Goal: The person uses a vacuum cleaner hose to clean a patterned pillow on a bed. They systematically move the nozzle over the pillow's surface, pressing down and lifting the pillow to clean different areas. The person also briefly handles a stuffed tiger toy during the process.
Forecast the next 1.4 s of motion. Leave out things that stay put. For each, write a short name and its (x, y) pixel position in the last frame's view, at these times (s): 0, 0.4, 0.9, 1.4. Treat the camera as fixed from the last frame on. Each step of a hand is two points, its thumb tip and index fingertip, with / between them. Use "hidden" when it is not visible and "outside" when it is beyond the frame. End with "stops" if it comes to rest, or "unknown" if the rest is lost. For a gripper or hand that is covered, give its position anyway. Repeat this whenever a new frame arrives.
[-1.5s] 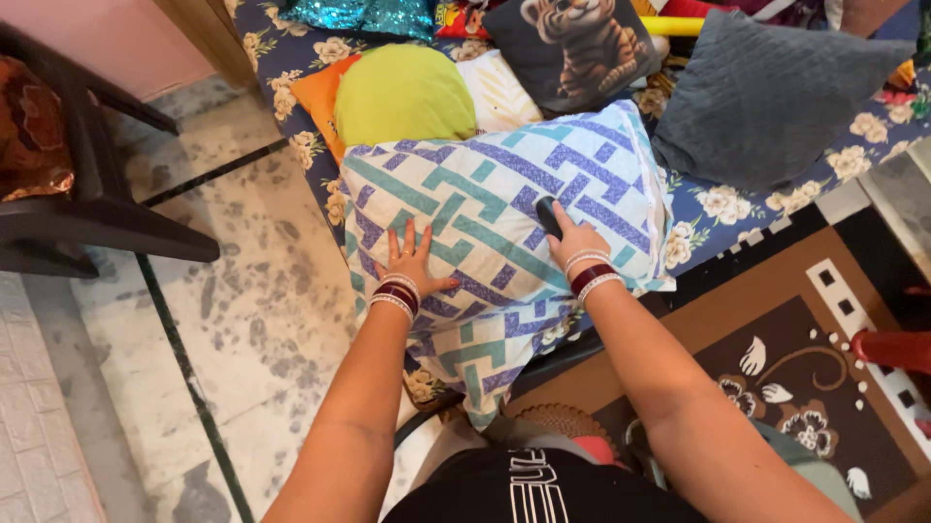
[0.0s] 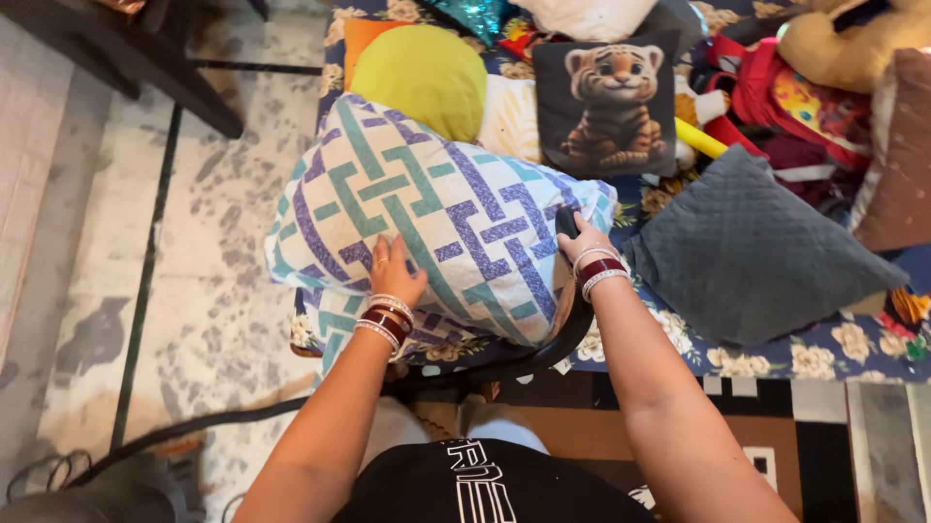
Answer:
white pillow with teal and purple pattern: (441, 225) (428, 224) (404, 202) (385, 178)
black vacuum hose: (531, 363) (508, 369) (491, 344) (483, 263)
left hand: (422, 269)/(395, 235) (351, 251)/(332, 278) (350, 204)/(371, 196) (368, 247)/(387, 217)
right hand: (558, 236)/(579, 211) (506, 241)/(518, 208) (475, 203)/(486, 169) (396, 146)/(378, 97)

